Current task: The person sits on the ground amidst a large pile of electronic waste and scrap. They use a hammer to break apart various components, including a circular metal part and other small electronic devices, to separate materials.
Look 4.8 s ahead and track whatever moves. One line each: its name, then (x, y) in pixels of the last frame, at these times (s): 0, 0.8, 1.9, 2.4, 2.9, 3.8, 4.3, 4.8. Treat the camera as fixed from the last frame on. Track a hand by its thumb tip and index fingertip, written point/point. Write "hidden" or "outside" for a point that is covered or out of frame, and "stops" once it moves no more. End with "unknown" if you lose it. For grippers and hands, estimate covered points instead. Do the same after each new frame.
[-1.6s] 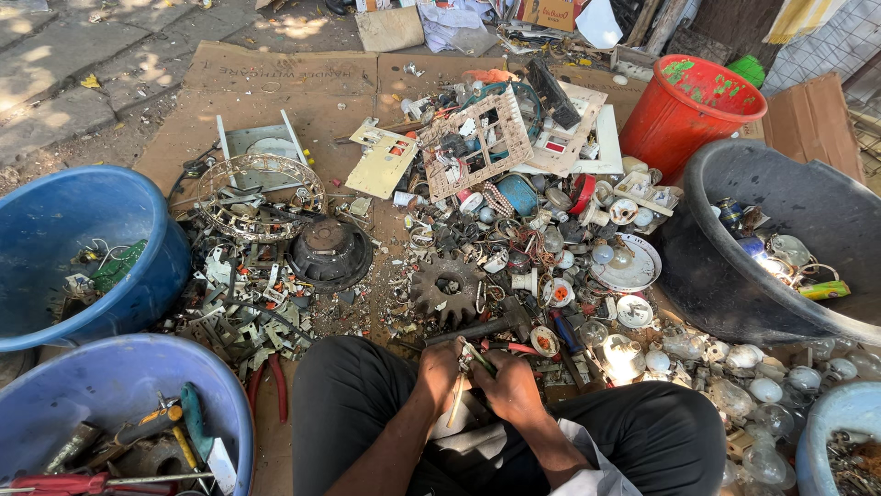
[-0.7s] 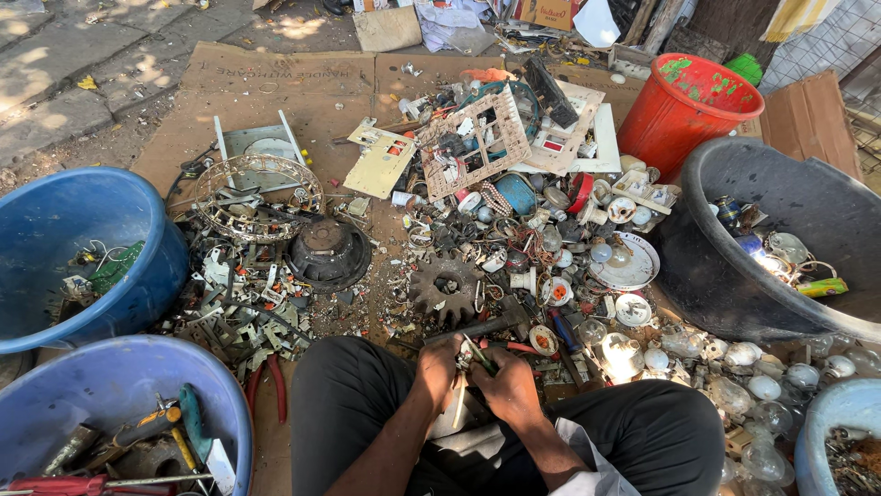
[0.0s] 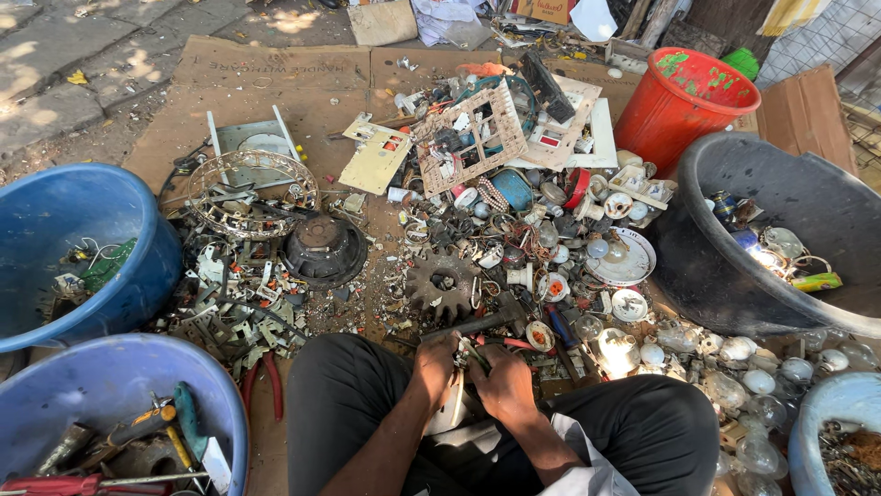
green-handled screwdriver: (478, 355) (478, 353) (491, 346) (489, 345) (499, 345) (480, 352) (487, 368) (506, 344)
left hand: (453, 331)/(461, 351) (454, 330)/(469, 340) (453, 327)/(469, 338) (458, 332)/(475, 337) (448, 327)/(464, 329) (453, 333)/(466, 341) (471, 335)/(478, 347) (453, 322)/(467, 331)
right hand: (471, 361)/(477, 355) (472, 362)/(474, 355) (478, 354)/(478, 349) (479, 355)/(474, 354) (481, 353)/(476, 352) (465, 355)/(467, 345) (478, 367)/(478, 361) (489, 353)/(484, 350)

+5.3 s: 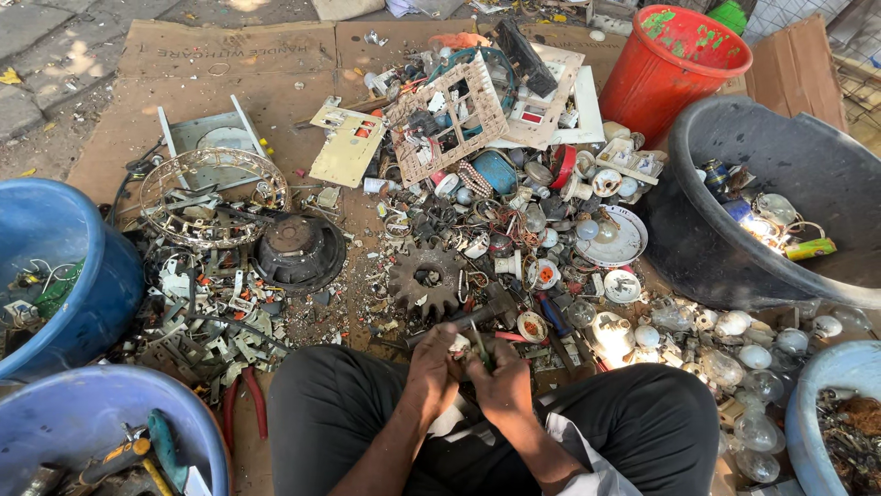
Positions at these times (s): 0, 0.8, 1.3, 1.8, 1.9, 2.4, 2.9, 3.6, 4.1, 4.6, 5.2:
white electrical plug with cord stub: (460, 346) (449, 343) (454, 343) (461, 350) (463, 349) (455, 346) (444, 352) (457, 366) (460, 373) (464, 375) (469, 370)
green-handled screwdriver: (482, 347) (474, 348) (489, 341) (482, 338) (494, 329) (483, 343) (484, 347) (490, 348) (478, 351) (485, 371) (491, 373)
left hand: (446, 322)/(460, 329) (437, 313)/(456, 318) (440, 325)/(454, 323) (447, 330)/(462, 329) (447, 329)/(466, 331) (428, 322)/(456, 324) (432, 327)/(460, 321) (444, 330)/(468, 336) (463, 339)/(478, 342) (454, 348)/(472, 347) (458, 345)/(477, 345)
right hand: (473, 356)/(474, 349) (460, 362)/(460, 369) (469, 355)/(473, 350) (473, 345)/(472, 345) (478, 339)/(474, 345) (472, 354)/(473, 345) (469, 358)/(463, 356) (466, 364)/(465, 362) (470, 360)/(474, 376) (479, 381)/(480, 362) (482, 379)/(480, 363)

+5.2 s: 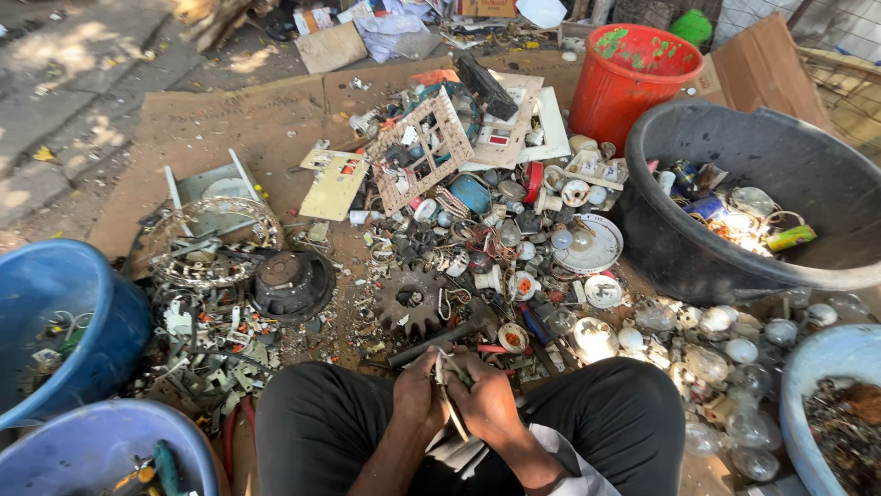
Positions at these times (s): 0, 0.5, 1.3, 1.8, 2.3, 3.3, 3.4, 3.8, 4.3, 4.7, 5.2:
white electrical plug with cord stub: (442, 372) (438, 377) (438, 365) (435, 354) (438, 354) (434, 353) (434, 353) (432, 352) (438, 358) (452, 368) (455, 373)
green-handled screwdriver: (458, 372) (455, 370) (446, 363) (452, 354) (449, 355) (478, 352) (479, 357) (429, 371) (472, 345) stops
left hand: (431, 349)/(448, 348) (427, 349)/(447, 348) (431, 344)/(447, 343) (429, 329)/(444, 328) (431, 329)/(448, 329) (425, 330)/(440, 329) (425, 332)/(439, 330) (426, 333)/(440, 333) (433, 332)/(450, 332) (450, 341)/(465, 342) (458, 346)/(467, 367)
right hand: (450, 378)/(448, 364) (444, 377)/(442, 360) (438, 365)/(438, 351) (442, 354)/(444, 346) (440, 357)/(444, 345) (466, 364)/(461, 361) (469, 360)/(463, 358) (439, 382)/(432, 351) (454, 345)/(455, 340) (456, 347)/(459, 345) (466, 364)/(478, 379)

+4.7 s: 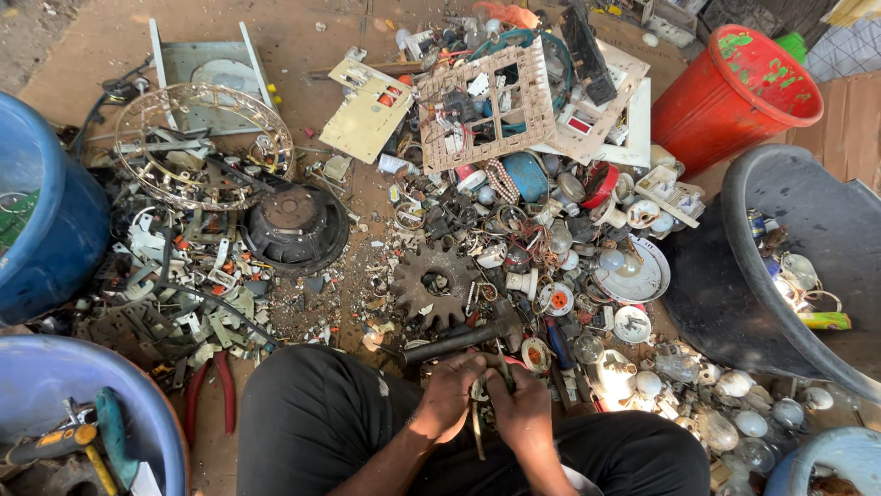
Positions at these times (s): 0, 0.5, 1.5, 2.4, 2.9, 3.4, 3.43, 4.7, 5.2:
left hand: (481, 360)/(497, 364) (488, 366)/(492, 391) (477, 364)/(477, 387) (482, 373)/(493, 370) (478, 382)/(481, 358) (472, 358)/(487, 364) (469, 358)/(485, 362) (471, 353)/(480, 352) (468, 354)/(477, 354)
right hand: (491, 372)/(490, 367) (492, 387)/(499, 406) (482, 390)/(478, 392) (490, 366)/(491, 373) (490, 369)/(493, 354) (488, 369)/(493, 369) (487, 369)/(492, 367) (489, 373)/(488, 357) (492, 377)/(491, 358)

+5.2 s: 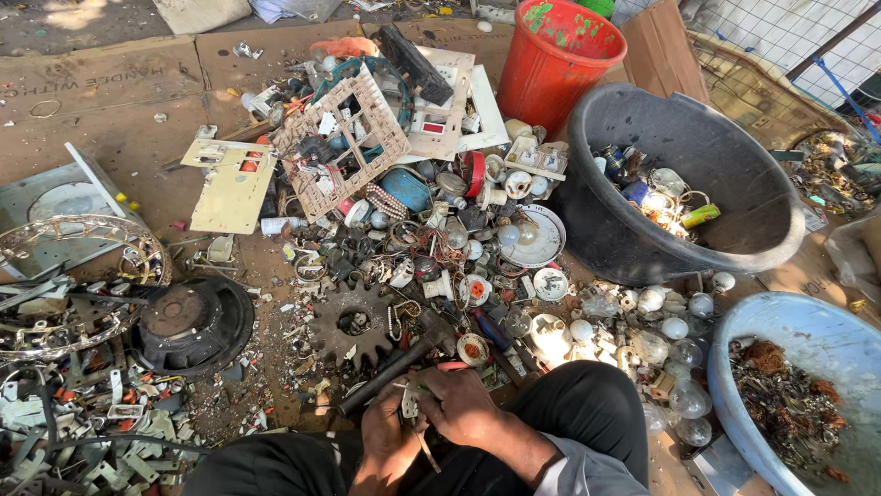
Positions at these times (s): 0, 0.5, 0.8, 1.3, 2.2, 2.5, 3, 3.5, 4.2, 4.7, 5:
white electrical plug with cord stub: (410, 402) (407, 403) (406, 409) (404, 406) (408, 389) (415, 378) (419, 372) (418, 376) (420, 370) (408, 374) (418, 360)
green-handled screwdriver: (418, 391) (419, 384) (417, 397) (420, 390) (452, 387) (432, 375) (434, 374) (432, 386) (443, 362) (440, 374) (452, 366)
left hand: (401, 384)/(409, 380) (400, 384)/(412, 380) (403, 388)/(412, 378) (397, 384)/(407, 381) (391, 372)/(403, 367) (386, 370)/(395, 369) (406, 374)/(408, 366) (407, 379)/(411, 366) (387, 370)/(403, 374) (388, 368)/(395, 370) (355, 363)/(382, 360)
right hand: (418, 399)/(413, 381) (413, 393)/(418, 378) (419, 405)/(411, 386) (416, 392)/(413, 376) (433, 375)/(427, 372) (410, 402)/(418, 363) (418, 390)/(420, 366) (414, 398)/(419, 369) (430, 376)/(430, 385) (421, 385)/(426, 400) (433, 375)/(431, 387)

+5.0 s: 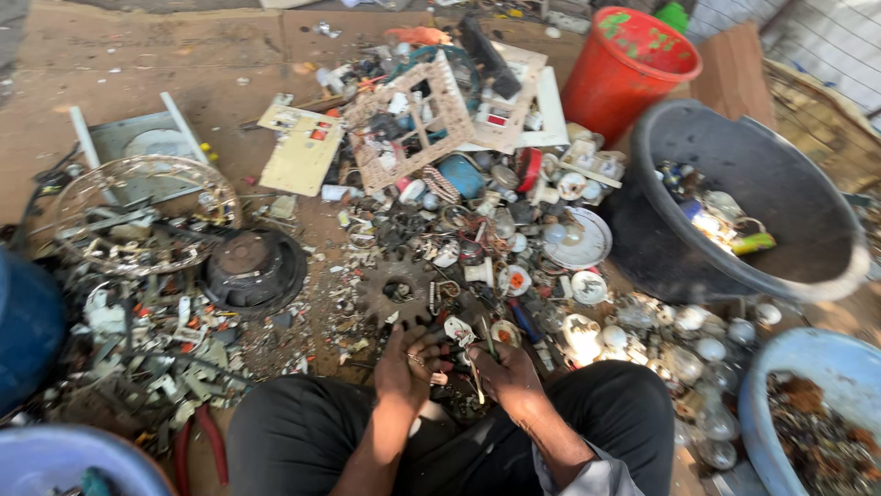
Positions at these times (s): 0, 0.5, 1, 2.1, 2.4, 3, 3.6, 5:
green-handled screwdriver: (491, 346) (544, 305) (587, 258) hidden hidden (467, 368) (458, 399) hidden
small brass metal pieces: (418, 360) (424, 356) (429, 354) (433, 371) (430, 370) (432, 376) hidden hidden
left hand: (398, 330)/(423, 331) (427, 346)/(433, 335) (428, 345)/(434, 336) (427, 362)/(441, 339) (422, 356)/(439, 340) (399, 339)/(438, 341) (407, 341)/(449, 342) (283, 301)/(272, 305)
right hand: (473, 351)/(469, 363) (531, 299)/(535, 300) (596, 231)/(580, 234) (789, 455)/(772, 441) (555, 404)/(545, 384) (449, 364)/(447, 349) (456, 371)/(441, 371) (726, 375)/(709, 367)

